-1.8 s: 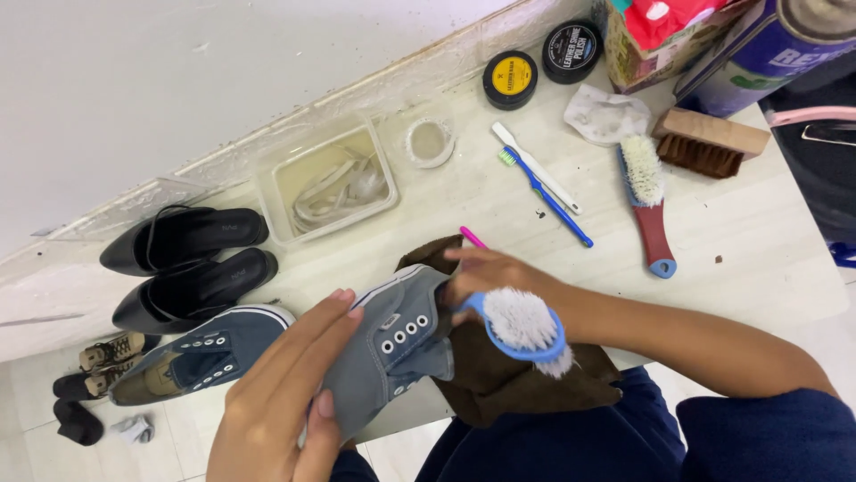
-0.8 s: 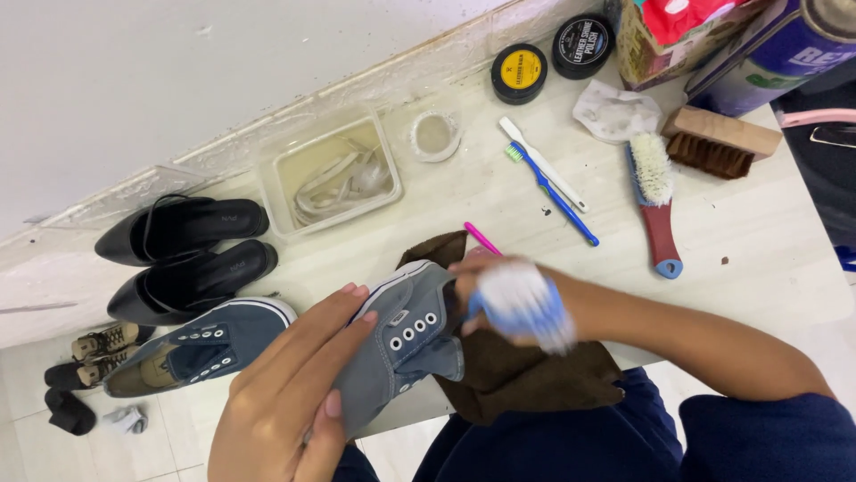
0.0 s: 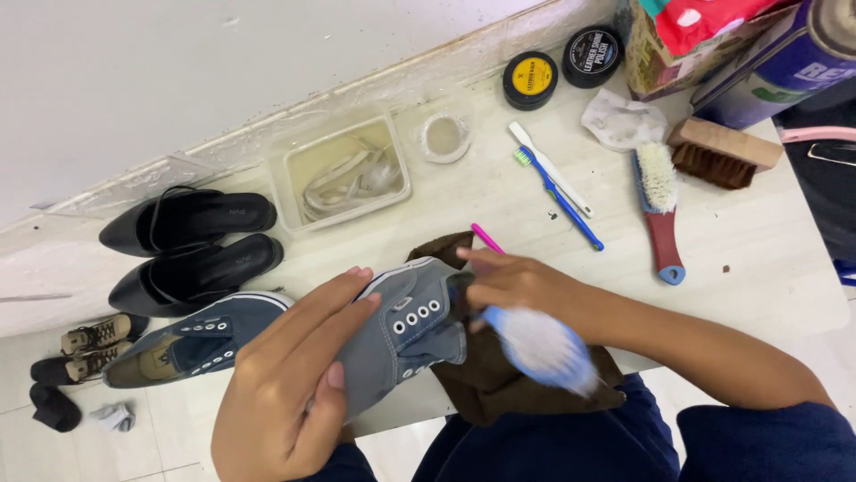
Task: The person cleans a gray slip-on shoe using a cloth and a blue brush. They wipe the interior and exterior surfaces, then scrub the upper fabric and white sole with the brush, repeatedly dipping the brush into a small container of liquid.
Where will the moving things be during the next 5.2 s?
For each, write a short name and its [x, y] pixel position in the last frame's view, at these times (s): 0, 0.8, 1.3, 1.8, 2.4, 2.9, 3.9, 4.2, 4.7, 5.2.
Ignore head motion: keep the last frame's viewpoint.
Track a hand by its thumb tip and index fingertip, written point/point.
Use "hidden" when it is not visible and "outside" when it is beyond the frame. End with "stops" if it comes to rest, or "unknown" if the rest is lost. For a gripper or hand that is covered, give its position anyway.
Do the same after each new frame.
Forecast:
gray canvas shoe with white sole: [395, 332] [379, 312] [391, 326] [348, 248] [361, 260] [373, 257] [418, 219] [435, 219] [426, 203] [442, 208]
long light-blue brush with white bristles: [515, 332] [603, 230] [443, 123] [646, 327] [546, 300] [549, 319] [533, 304] [529, 306] [523, 278] [526, 268]
left hand: [334, 361]/[376, 302] [317, 314]/[348, 277] [355, 350]/[375, 291] [284, 214]/[317, 180] [309, 240]/[336, 203] [321, 245]/[347, 203] [420, 197]/[360, 108] [439, 202]/[389, 104] [418, 179]/[377, 94] [446, 193]/[393, 97]
right hand: [468, 321]/[482, 313] [518, 289]/[501, 275] [465, 139]/[463, 147] [536, 306]/[543, 306] [475, 302]/[491, 288] [468, 297]/[477, 280] [468, 290]/[487, 280] [483, 305]/[487, 290] [499, 286]/[484, 272] [491, 278]/[503, 273]

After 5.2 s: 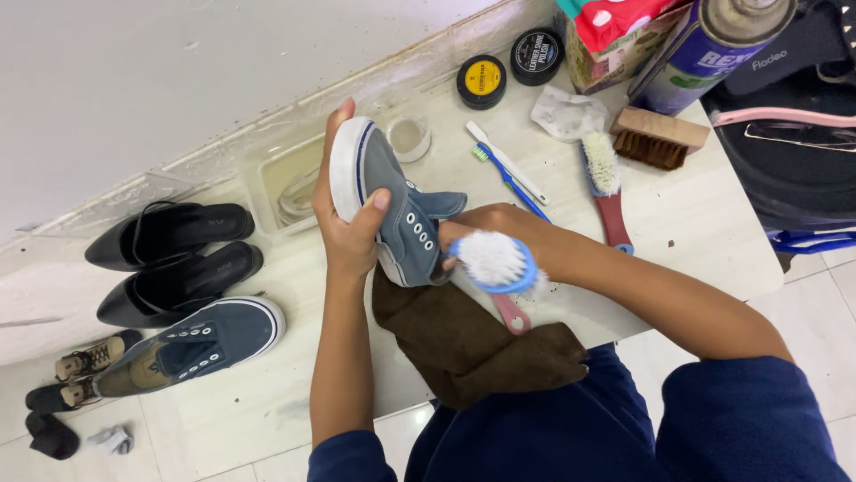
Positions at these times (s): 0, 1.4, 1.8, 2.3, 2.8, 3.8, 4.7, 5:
gray canvas shoe with white sole: [388, 204] [337, 224] [313, 220] [323, 210] [323, 207] [315, 212] [322, 218] [337, 226]
long light-blue brush with white bristles: [481, 257] [396, 128] [557, 267] [456, 263] [434, 264] [439, 264] [447, 268] [470, 253]
left hand: [388, 189]/[334, 106] [313, 209]/[257, 139] [280, 209]/[225, 143] [295, 193]/[242, 124] [295, 196]/[243, 118] [289, 205]/[243, 126] [297, 227]/[245, 143] [324, 244]/[267, 157]
right hand: [450, 269]/[462, 263] [410, 143]/[404, 142] [476, 254]/[460, 264] [410, 278]/[422, 270] [408, 275]/[426, 265] [397, 293]/[426, 273] [404, 283]/[413, 278] [412, 283]/[420, 275]

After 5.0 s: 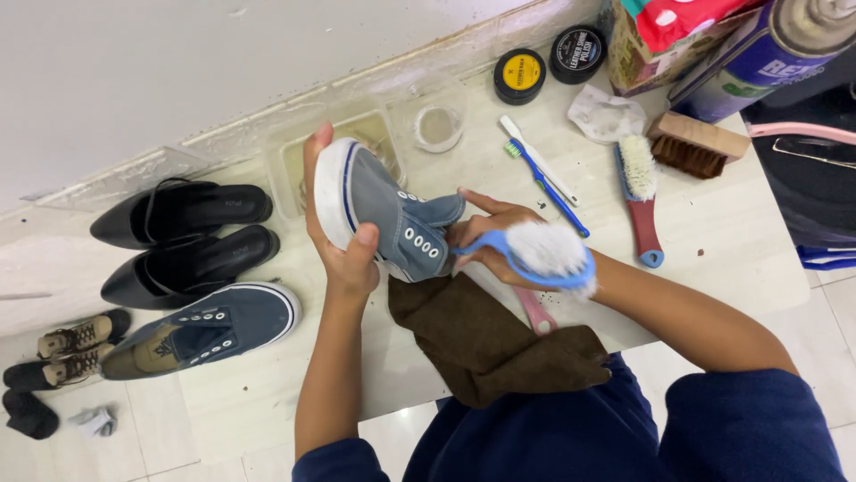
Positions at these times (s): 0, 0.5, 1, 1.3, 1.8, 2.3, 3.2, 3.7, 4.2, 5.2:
gray canvas shoe with white sole: [384, 212] [383, 209] [378, 209] [388, 220] [376, 226] [383, 228] [357, 293] [359, 293] [360, 321] [426, 333]
long light-blue brush with white bristles: [515, 249] [487, 252] [491, 237] [493, 209] [471, 267] [492, 271] [481, 265] [509, 270] [521, 273] [514, 323]
left hand: [372, 229]/[315, 133] [368, 222]/[316, 126] [363, 223]/[301, 125] [370, 247]/[340, 130] [355, 255]/[332, 139] [361, 259]/[332, 140] [382, 297]/[299, 219] [394, 287]/[294, 242] [415, 368]/[308, 364] [471, 405]/[397, 412]
right hand: [452, 276]/[459, 269] [438, 263]/[447, 255] [449, 284]/[457, 272] [452, 262]/[469, 254] [472, 300]/[434, 230] [466, 283]/[443, 241] [437, 284]/[448, 281] [444, 286]/[457, 285] [444, 278]/[463, 270] [446, 308]/[475, 305]

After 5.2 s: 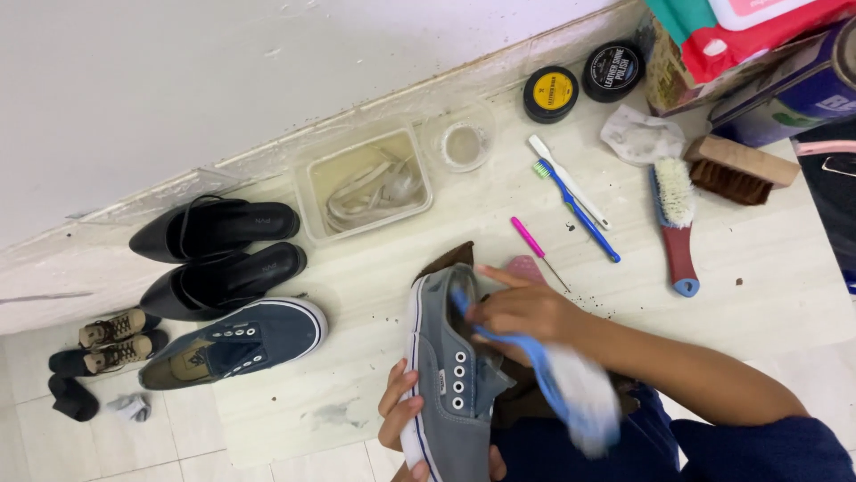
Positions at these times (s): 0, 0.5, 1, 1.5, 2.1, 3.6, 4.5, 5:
gray canvas shoe with white sole: [451, 375] [454, 372] [455, 370] [457, 370] [463, 374] [397, 300] [416, 278] [442, 270]
long light-blue brush with white bristles: [539, 359] [546, 370] [564, 355] [557, 342] [546, 354] [540, 302] [542, 281] [522, 302]
left hand: [496, 449]/[424, 460] [502, 447]/[429, 453] [503, 445]/[436, 459] [505, 445]/[438, 456] [505, 451]/[438, 458] [349, 383]/[367, 248] [372, 343]/[392, 211] [421, 329]/[422, 197]
right hand: [469, 340]/[499, 338] [472, 330]/[507, 330] [480, 327]/[502, 320] [471, 320]/[483, 319] [483, 333]/[488, 325] [472, 308]/[487, 298] [475, 301]/[490, 297] [480, 300]/[483, 289]

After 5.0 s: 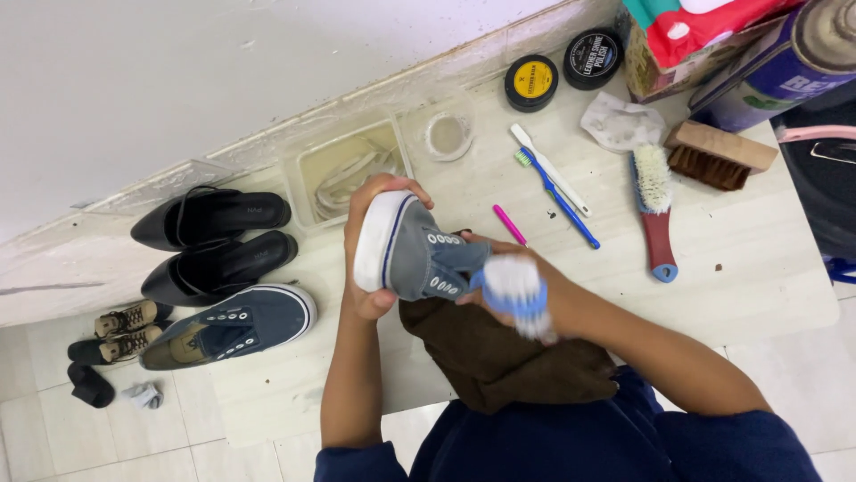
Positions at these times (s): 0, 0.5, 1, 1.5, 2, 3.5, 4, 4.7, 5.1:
gray canvas shoe with white sole: [415, 250] [374, 255] [296, 285] [273, 307] [272, 310] [260, 369] [283, 403] [270, 401] [300, 427]
long light-blue brush with white bristles: [502, 285] [601, 176] [567, 207] [570, 236] stops
dark brown cloth: [498, 355] [498, 355] [498, 355] [451, 365] [442, 398] [518, 359] [462, 397] [502, 345] [490, 347]
left hand: [391, 305]/[397, 180] [325, 288]/[350, 167] [205, 306]/[284, 185] [184, 341]/[245, 226] [220, 330]/[261, 221] [218, 440]/[227, 329] outside/[235, 390] [239, 446]/[196, 432] outside/[232, 452]
right hand: [462, 284]/[466, 273] [562, 233]/[587, 233] [570, 261]/[598, 259] [404, 328]/[418, 277] [438, 355]/[417, 333] [533, 325]/[521, 321] [402, 389]/[396, 380] [530, 308]/[516, 312] [509, 306]/[485, 293]

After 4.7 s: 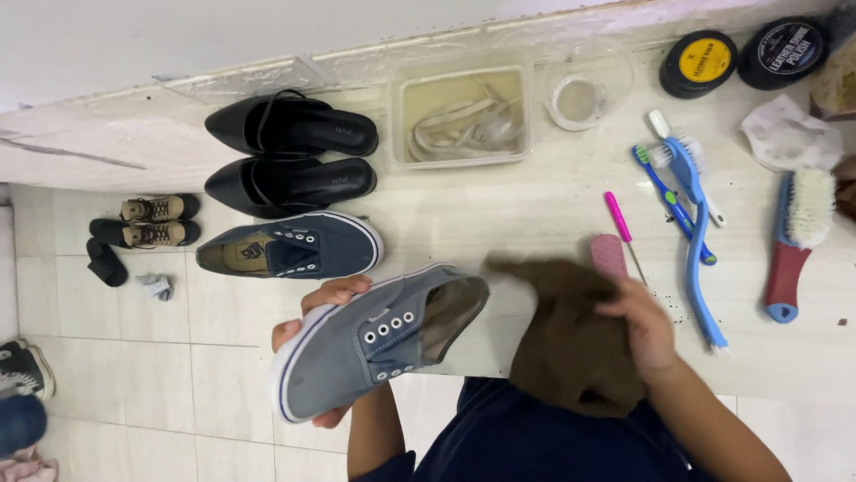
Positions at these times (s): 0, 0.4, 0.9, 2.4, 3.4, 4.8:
gray canvas shoe with white sole: [377, 339] [400, 372] [407, 387] [487, 316] [494, 314] [518, 312]
long light-blue brush with white bristles: [698, 241] [698, 241] [698, 241] [681, 80] [831, 199] [637, 301]
dark brown cloth: [572, 335] [571, 333] [558, 320] [575, 337] stops
left hand: [337, 376]/[304, 353] [357, 474]/[334, 381] outside/[324, 400] [464, 409]/[431, 349] [480, 395]/[462, 348] [513, 399]/[502, 372]
right hand: [613, 306]/[594, 305] [601, 299]/[575, 279] [557, 261]/[534, 242] [646, 85]/[626, 87] [687, 158]/[668, 152] [566, 253]/[578, 250]

